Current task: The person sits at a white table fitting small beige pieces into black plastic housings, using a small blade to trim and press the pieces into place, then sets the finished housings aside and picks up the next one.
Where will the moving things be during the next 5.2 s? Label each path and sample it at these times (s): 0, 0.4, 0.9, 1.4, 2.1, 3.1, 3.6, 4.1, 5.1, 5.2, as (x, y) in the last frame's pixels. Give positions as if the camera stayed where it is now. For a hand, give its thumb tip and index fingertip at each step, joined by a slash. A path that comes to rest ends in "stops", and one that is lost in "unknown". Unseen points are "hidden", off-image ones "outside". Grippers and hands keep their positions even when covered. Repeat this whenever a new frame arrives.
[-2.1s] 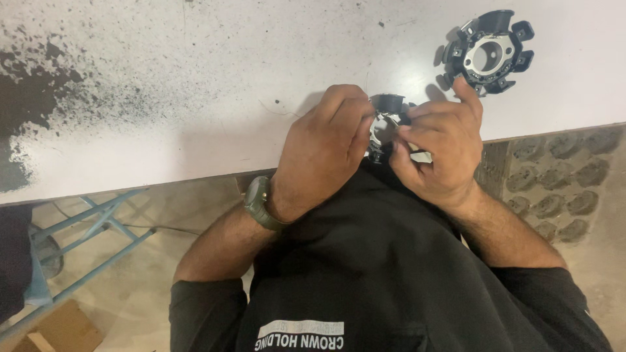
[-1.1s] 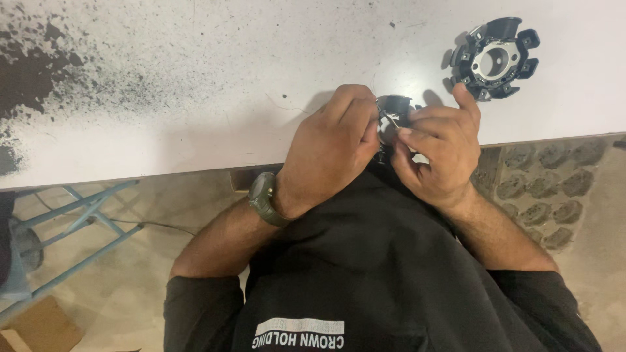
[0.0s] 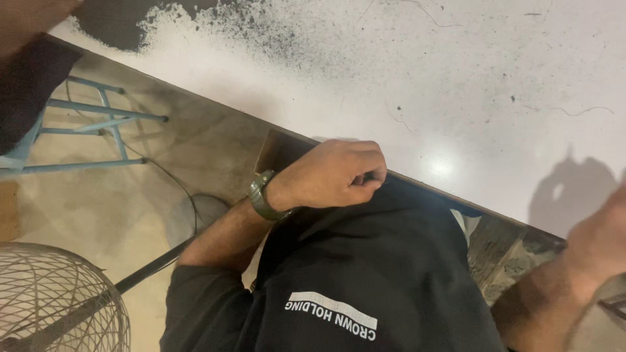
small blade with beige taped handle: hidden (565, 165) (560, 168) (551, 169) (556, 173) (473, 182) (460, 191) (459, 188) (452, 174) (455, 179)
black stator with metal hub: hidden outside outside outside (402, 108) (436, 162) (446, 163) (445, 162) (440, 158) (443, 156)
black stator with metal hub: hidden hidden outside outside (353, 49) stops
black stator with metal hub: hidden hidden outside (386, 13) hidden hidden hidden hidden hidden hidden
left hand: (375, 186)/(373, 181) (367, 159)/(365, 156) outside (364, 22)/outside (412, 147)/(451, 43) (416, 173)/(419, 148) (440, 167)/(444, 153) (440, 174)/(439, 163) (434, 159)/(437, 154) (436, 159)/(436, 150)
right hand: (585, 181)/(601, 179) (558, 174)/(585, 165) (556, 173)/(582, 166) (548, 175)/(568, 171) (551, 181)/(573, 174) (461, 177)/(478, 167) (453, 186)/(470, 183) (452, 183)/(465, 177) (450, 178)/(457, 171) (451, 181)/(461, 171)

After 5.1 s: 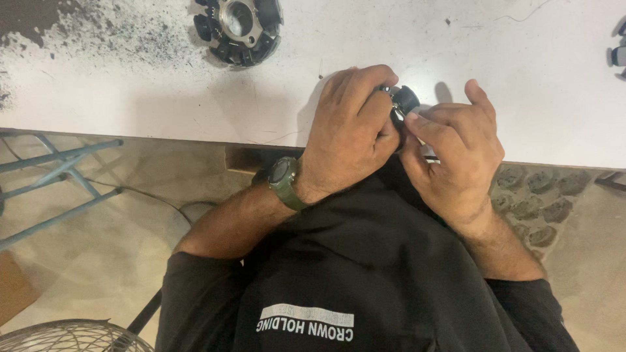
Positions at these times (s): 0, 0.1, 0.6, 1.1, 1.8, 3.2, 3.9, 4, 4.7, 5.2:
small blade with beige taped handle: (411, 125) (416, 131) (427, 122) (419, 124) (406, 133) (541, 56) (450, 119) (431, 122) (410, 126) (418, 125)
black stator with metal hub: (391, 113) (391, 113) (390, 119) (381, 117) (392, 121) (518, 57) (561, 47) stops
black stator with metal hub: (237, 20) (237, 20) (237, 20) (237, 20) (237, 20) (237, 20) (389, 105) (387, 105) (386, 104) (392, 102)
left hand: (387, 115)/(388, 108) (387, 115)/(383, 107) (385, 111)/(384, 92) (371, 104)/(377, 91) (376, 115)/(380, 96) (271, 66)/outside (396, 129)/(407, 87) (387, 118)/(391, 92) (384, 120)/(386, 105) (387, 104)/(387, 91)
right hand: (411, 129)/(414, 122) (412, 132)/(418, 122) (416, 117)/(431, 109) (408, 117)/(423, 110) (399, 129)/(406, 122) (532, 80)/(545, 62) (443, 126)/(464, 118) (424, 125)/(442, 116) (405, 122)/(414, 112) (410, 122)/(419, 113)

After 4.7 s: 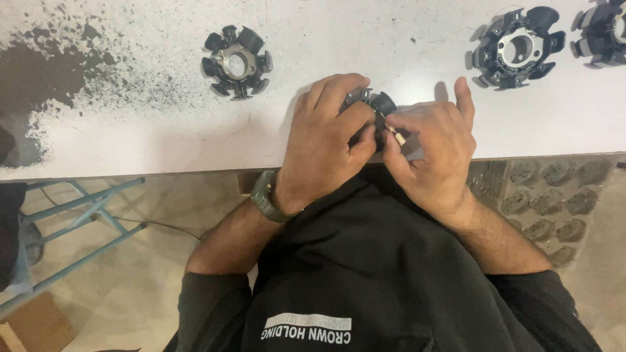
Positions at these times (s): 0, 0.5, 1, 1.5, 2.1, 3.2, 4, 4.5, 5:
small blade with beige taped handle: (395, 134) (402, 132) (403, 130) (407, 124) (405, 124) (399, 137) (397, 140) (452, 118) (528, 64)
black stator with metal hub: (368, 117) (374, 115) (373, 116) (373, 120) (369, 123) (376, 129) (381, 130) (422, 109) (494, 71)
black stator with metal hub: (236, 63) (236, 63) (236, 63) (236, 63) (236, 63) (236, 63) (236, 63) (236, 63) (347, 118)
left hand: (369, 132)/(368, 118) (371, 118)/(369, 106) (372, 115)/(367, 106) (369, 112)/(365, 97) (358, 126)/(364, 109) (360, 123)/(362, 108) (362, 130)/(366, 114) (309, 91)/(273, 56) (374, 147)/(344, 97)
right hand: (391, 132)/(395, 122) (395, 131)/(400, 122) (399, 129)/(399, 122) (401, 119)/(408, 108) (395, 120)/(402, 109) (390, 131)/(395, 125) (389, 132)/(393, 130) (438, 104)/(446, 100) (522, 81)/(540, 64)

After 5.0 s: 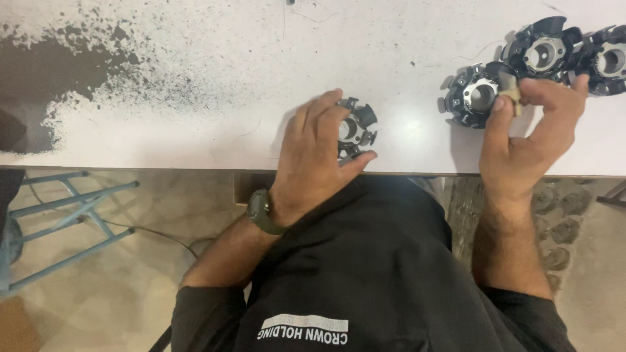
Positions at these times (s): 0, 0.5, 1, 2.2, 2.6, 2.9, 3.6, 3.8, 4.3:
small blade with beige taped handle: (510, 92) (386, 146) (382, 147) (382, 144) (391, 135) (393, 133) (387, 123) (392, 141) (387, 147)
black stator with metal hub: (347, 128) (357, 131) (355, 132) (356, 131) (357, 132) (357, 133) (359, 135) (365, 137) (367, 137)
left hand: (371, 158)/(346, 109) (359, 137)/(353, 122) (354, 137)/(352, 126) (352, 133)/(348, 127) (357, 133)/(348, 119) (353, 131)/(343, 113) (355, 139)/(359, 123) (352, 126)/(352, 113) (349, 141)/(351, 126)
right hand: (505, 107)/(519, 93) (381, 147)/(388, 136) (378, 144)/(381, 134) (380, 143)/(379, 134) (382, 133)/(388, 124) (383, 131)/(390, 121) (382, 128)/(387, 117) (382, 137)/(387, 128) (378, 144)/(382, 138)

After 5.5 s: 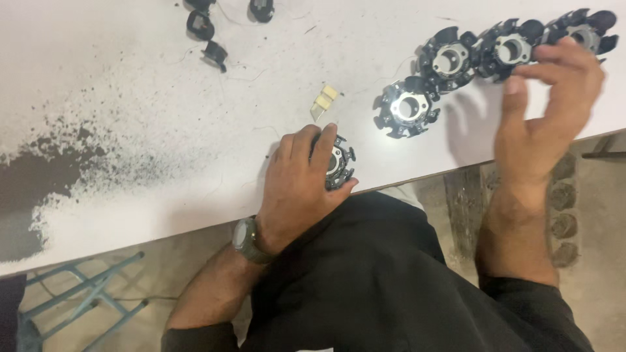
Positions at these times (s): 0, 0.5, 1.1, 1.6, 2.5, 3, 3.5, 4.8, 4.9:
small blade with beige taped handle: (324, 102) (324, 102) (324, 102) (324, 102) (324, 102) (324, 106) (258, 227) (388, 150) (389, 145)
black stator with metal hub: (509, 49) (509, 49) (504, 59) (477, 119) hidden hidden hidden hidden hidden
black stator with metal hub: (582, 35) (580, 36) (520, 37) (498, 102) hidden hidden hidden hidden hidden
black stator with metal hub: (331, 161) (416, 113) (459, 47) (435, 116) hidden hidden hidden hidden hidden
left hand: (355, 185)/(335, 122) (424, 147)/(428, 89) (465, 80)/outside (432, 148)/(463, 83) (365, 207)/(367, 168) (211, 37)/outside unknown
right hand: (505, 79)/(518, 72) (548, 75)/(594, 42) (479, 77)/(517, 45) (461, 138)/(490, 108) (424, 130)/(445, 84) (350, 111)/(327, 91) (269, 216)/(264, 212) (392, 162)/(400, 147) (400, 153)/(404, 141)

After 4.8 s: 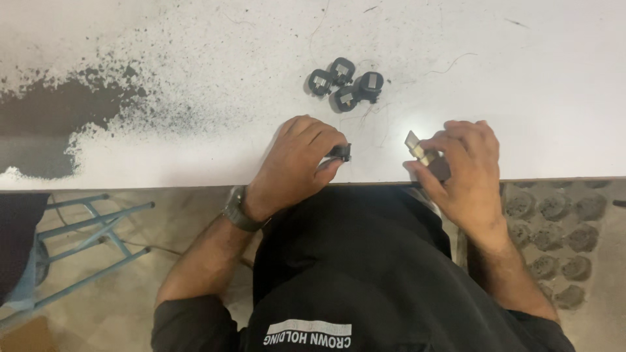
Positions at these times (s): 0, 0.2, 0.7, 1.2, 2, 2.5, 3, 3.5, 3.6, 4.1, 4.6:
small blade with beige taped handle: (418, 148) (419, 143) (394, 139) (399, 149) (385, 190) (381, 193) (380, 192) (380, 194) (380, 194) (377, 190) (404, 141)
small black coil housing: (339, 153) (336, 158) (359, 160) (379, 165) (370, 165) (371, 167) (371, 167) (369, 168) stops
left hand: (338, 162)/(343, 146) (335, 166)/(340, 147) (354, 171)/(360, 149) (365, 197)/(352, 165) (364, 183)/(359, 173) (360, 182)/(357, 175) (360, 182)/(359, 176) (358, 177)/(355, 172) (356, 177)/(355, 173) (354, 178)/(357, 174) (352, 177)/(350, 149)
right hand: (417, 161)/(429, 148) (427, 154)/(435, 143) (385, 177)/(386, 153) (379, 180)/(391, 160) (386, 191)/(398, 185) (377, 191)/(387, 188) (376, 189)/(382, 184) (375, 189)/(382, 186) (376, 191)/(383, 191) (374, 185)/(377, 191) (388, 178)/(393, 161)

